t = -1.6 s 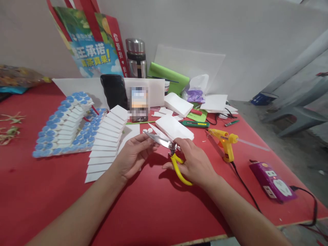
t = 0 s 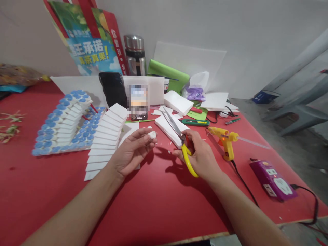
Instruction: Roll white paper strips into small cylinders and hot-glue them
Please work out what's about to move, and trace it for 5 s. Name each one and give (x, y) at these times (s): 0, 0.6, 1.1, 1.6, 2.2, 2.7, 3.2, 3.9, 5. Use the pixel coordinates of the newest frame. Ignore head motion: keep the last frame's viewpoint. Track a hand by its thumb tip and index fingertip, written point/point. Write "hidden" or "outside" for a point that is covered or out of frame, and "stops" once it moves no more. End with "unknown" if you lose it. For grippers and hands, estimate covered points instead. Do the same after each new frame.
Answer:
scissors with yellow and red handles: (183, 143) (173, 149) (173, 150) (174, 149) (182, 142) (173, 150) (173, 149) (180, 144) (175, 149)
left hand: (152, 137)/(150, 131) (155, 140)/(153, 134) (156, 142)/(155, 136) (155, 141)/(156, 136) (156, 141)/(154, 132) (154, 139)/(151, 132) (156, 140)/(153, 134) stops
right hand: (173, 150)/(180, 138) (164, 160)/(170, 139) (164, 160)/(170, 140) (169, 157)/(172, 141) (172, 150)/(178, 135) (163, 161)/(170, 137) (163, 161)/(171, 138) (171, 150)/(177, 137) (164, 161)/(171, 137)

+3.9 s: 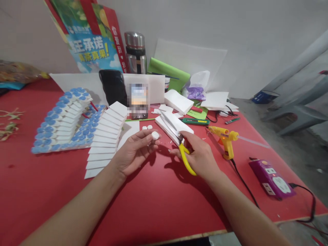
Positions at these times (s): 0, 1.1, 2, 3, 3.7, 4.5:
scissors with yellow and red handles: (181, 143) (175, 147) (175, 148) (201, 140) (201, 146) (204, 147)
small white foam disc: (155, 135) (157, 136) hidden (158, 139) (163, 144) (166, 144)
left hand: (155, 138)/(154, 132) (156, 139)/(154, 133) (156, 140)/(154, 134) (158, 141)/(159, 136) (165, 146)/(167, 140) (168, 148)/(170, 144)
right hand: (171, 149)/(178, 136) (164, 159)/(171, 135) (167, 158)/(172, 138) (192, 137)/(200, 141) (196, 145)/(203, 149) (165, 144)/(167, 149)

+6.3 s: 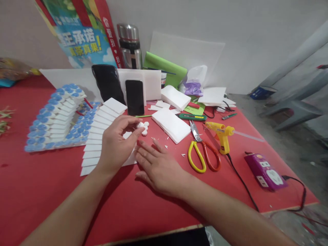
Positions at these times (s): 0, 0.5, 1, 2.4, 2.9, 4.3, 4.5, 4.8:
scissors with yellow and red handles: (200, 145) (200, 145) (200, 145) (198, 141) (203, 156) (262, 147) (258, 146) (269, 142)
small white foam disc: (141, 126) (141, 135) stops
stack of white paper sheets: (171, 124) (171, 124) (171, 124) (171, 124) (171, 124) (169, 119) stops
left hand: (142, 127)/(142, 122) (143, 135)/(144, 137) (141, 139)/(145, 139) (183, 155)/(165, 132) (192, 191)/(188, 160) (213, 143)/(197, 125) (215, 146)/(201, 130) (202, 168)/(195, 147)
right hand: (134, 174)/(134, 153) (138, 170)/(155, 140) (136, 164)/(153, 136) (203, 156)/(199, 144) (209, 167)/(204, 153) (249, 147)/(232, 139) (248, 148)/(232, 138) (255, 142)/(237, 136)

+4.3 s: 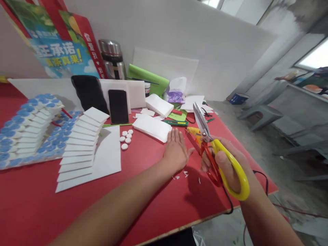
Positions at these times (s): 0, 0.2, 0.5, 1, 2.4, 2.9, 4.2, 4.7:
scissors with yellow and red handles: (214, 150) (213, 150) (221, 146) (221, 145) (191, 155) (182, 168) stops
thin white paper sheet: hidden hidden hidden hidden hidden (151, 124) (144, 145) (140, 160)
left hand: (194, 148)/(180, 132) (196, 150)/(184, 136) (182, 172)/(178, 153) (254, 242)/(231, 198) unknown
right hand: (212, 150)/(203, 144) (213, 151)/(204, 143) (217, 146)/(208, 141) (218, 145)/(209, 141) (191, 158)/(195, 156) (163, 134)/(161, 132) (155, 141)/(154, 142) (155, 133)/(158, 138)

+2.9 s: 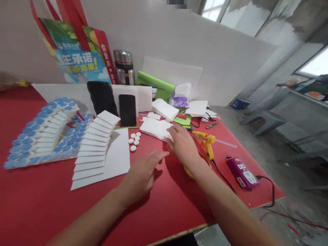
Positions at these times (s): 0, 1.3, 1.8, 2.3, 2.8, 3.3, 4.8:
thin white paper sheet: (159, 127) (153, 147) (151, 160) (147, 161) (128, 141) (140, 147) (159, 144)
left hand: (154, 164)/(168, 156) (144, 143)/(134, 128) (146, 147)/(146, 138) (142, 145)/(142, 136) (119, 125)/(116, 113) (131, 130)/(130, 120) (153, 138)/(151, 134)
right hand: (170, 137)/(168, 135) (164, 143)/(163, 144) (164, 135)/(167, 140) (163, 136)/(165, 144) (135, 183)/(134, 187) (205, 229)/(207, 238) unknown

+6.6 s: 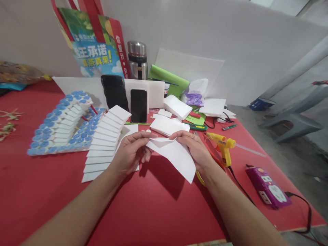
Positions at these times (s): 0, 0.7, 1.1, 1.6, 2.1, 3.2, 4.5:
thin white paper sheet: (174, 154) (172, 162) (170, 163) (172, 158) (172, 158) (172, 158) (174, 161)
left hand: (152, 139)/(155, 137) (152, 140)/(157, 138) (160, 145)/(159, 150) (163, 150)/(165, 142) (159, 146)/(166, 152) (157, 143)/(159, 140) (162, 149)/(162, 150)
right hand: (175, 139)/(171, 138) (174, 144)/(170, 145) (174, 150)/(165, 150) (167, 146)/(165, 148) (166, 149)/(169, 150) (176, 152)/(169, 152) (166, 156)/(161, 151)

